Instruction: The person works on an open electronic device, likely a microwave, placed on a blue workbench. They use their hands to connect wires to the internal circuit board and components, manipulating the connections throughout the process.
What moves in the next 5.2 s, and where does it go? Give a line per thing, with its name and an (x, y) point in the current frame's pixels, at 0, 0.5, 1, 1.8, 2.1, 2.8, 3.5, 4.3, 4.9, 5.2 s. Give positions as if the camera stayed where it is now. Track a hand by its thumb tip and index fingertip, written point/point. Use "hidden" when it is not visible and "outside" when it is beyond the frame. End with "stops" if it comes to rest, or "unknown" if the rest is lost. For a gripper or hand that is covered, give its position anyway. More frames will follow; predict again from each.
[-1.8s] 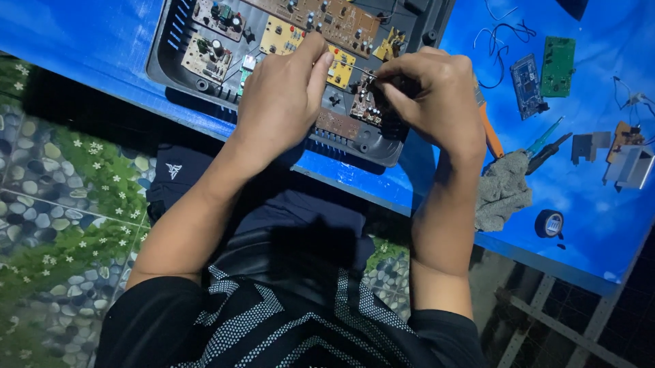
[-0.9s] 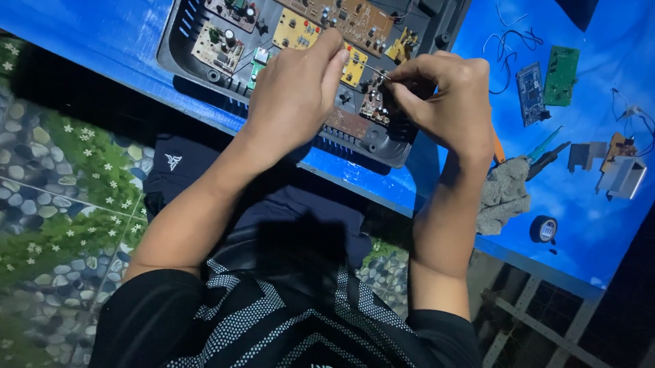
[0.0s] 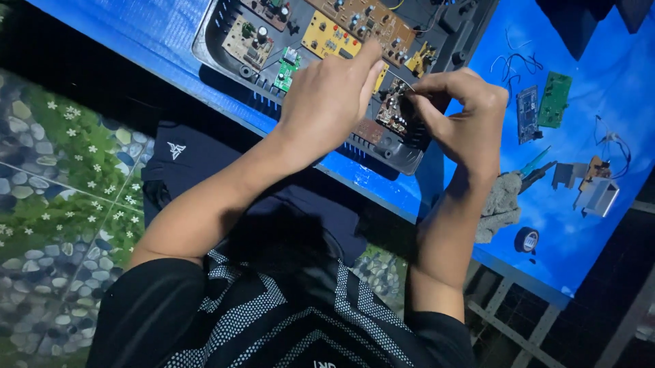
left hand: (374, 63)/(366, 58) (376, 67)/(369, 60) (377, 68)/(370, 61) (377, 66)/(371, 63) (376, 65)/(370, 61) (376, 65)/(369, 64) (376, 66)/(370, 64) (376, 71)/(372, 62) (378, 68)/(371, 62) (382, 65)/(374, 68)

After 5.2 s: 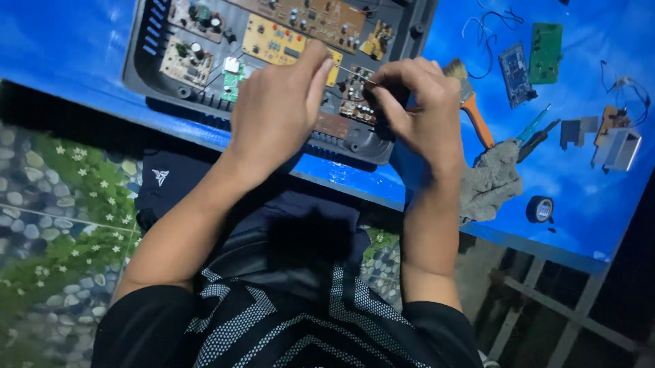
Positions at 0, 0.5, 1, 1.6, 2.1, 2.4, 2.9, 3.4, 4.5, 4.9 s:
left hand: (322, 62)/(316, 66) (333, 67)/(327, 70) (330, 67)/(328, 71) stops
right hand: (376, 92)/(377, 79) (375, 95)/(377, 85) (377, 88)/(386, 80) (378, 84)/(386, 81) (375, 93)/(382, 85) (382, 96)/(384, 89) (371, 95)/(373, 83) (365, 100)/(367, 87) (364, 95)/(369, 87) (366, 93)/(369, 86)

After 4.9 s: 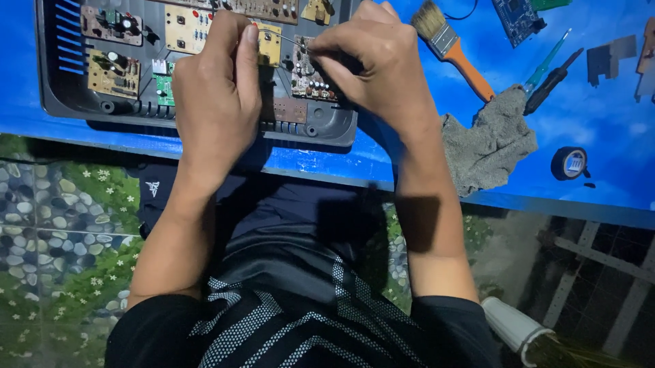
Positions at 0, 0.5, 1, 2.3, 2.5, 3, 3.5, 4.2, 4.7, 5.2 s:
left hand: (248, 31)/(253, 36) (251, 34)/(255, 39) (252, 38)/(254, 35) (253, 37)/(252, 26) (254, 38)/(253, 30) (251, 37)/(250, 15) (252, 38)/(251, 14) (256, 39)/(255, 13) (253, 39)/(250, 14) (252, 37)/(252, 33)

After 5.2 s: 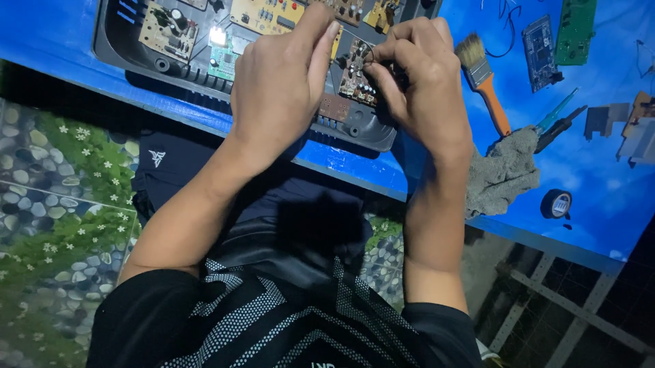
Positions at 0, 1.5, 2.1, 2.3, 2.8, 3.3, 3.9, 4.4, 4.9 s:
thin black wire: (357, 37) (358, 38) (365, 31) (356, 30) (357, 30) (418, 10) (404, 13) (372, 6) outside
left hand: (328, 27)/(328, 23) (344, 42)/(332, 44) (330, 33)/(316, 40) (333, 40)/(322, 41) (343, 44)/(330, 31) (350, 85)/(363, 54) (354, 83)/(358, 57) (353, 82)/(353, 60) (341, 59)/(338, 8)
right hand: (369, 66)/(376, 56) (366, 52)/(367, 40) (388, 44)/(392, 36) (365, 47)/(377, 20) (355, 49)/(357, 41) (413, 31)/(422, 17) (406, 15)/(413, 5) outside outside

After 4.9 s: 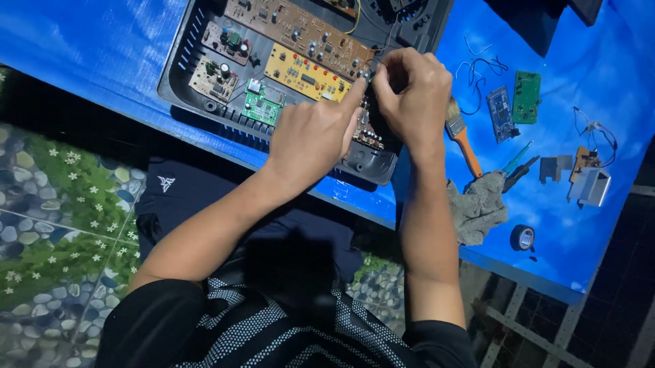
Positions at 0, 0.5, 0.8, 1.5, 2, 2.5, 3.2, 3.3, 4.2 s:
thin black wire: (372, 66) (376, 66) (375, 65) (374, 65) (374, 71) (373, 70) (403, 65) (398, 75) (388, 81)
left hand: (351, 109)/(352, 73) (331, 109)/(344, 61) (328, 106)/(337, 61) (341, 103)/(335, 63) (343, 104)/(336, 63) (333, 105)/(335, 64) (340, 99)/(333, 56) (331, 98)/(324, 57) (316, 111)/(314, 84)
right hand: (383, 69)/(386, 68) (388, 68)/(391, 64) (387, 67)/(392, 64) (382, 71)/(382, 65) (378, 74)/(379, 69) (378, 75)/(380, 71) (415, 70)/(414, 62) (410, 79)/(409, 72) (394, 88)/(399, 79)

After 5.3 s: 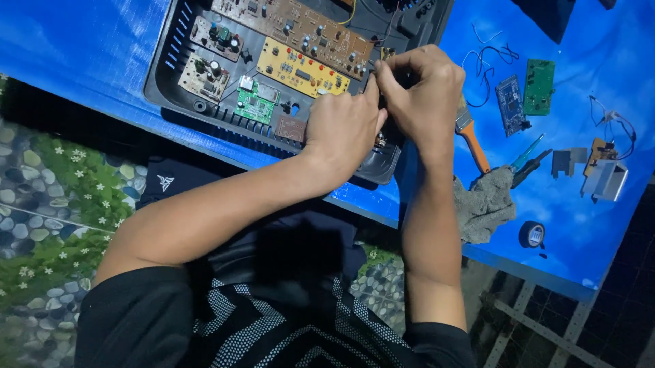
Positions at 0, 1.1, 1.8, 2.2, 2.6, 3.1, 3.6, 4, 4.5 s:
thin black wire: (380, 64) (387, 65) (392, 59) (396, 31) (382, 35) (373, 37) (373, 35) (381, 37) (394, 34)
left hand: (378, 109)/(360, 76) (379, 111)/(358, 65) (379, 112)/(365, 69) (354, 86)/(354, 51) (347, 75)/(345, 80) (347, 72)/(347, 80) (342, 77)/(346, 83) (344, 70)/(347, 74) (345, 73)/(348, 74)
right hand: (383, 66)/(390, 66) (395, 64)/(406, 67) (399, 65)/(401, 52) (405, 37)/(407, 22) (392, 40)/(390, 23) (384, 42)/(380, 27) (389, 40)/(383, 30) (398, 42)/(391, 30) (414, 43)/(405, 28)

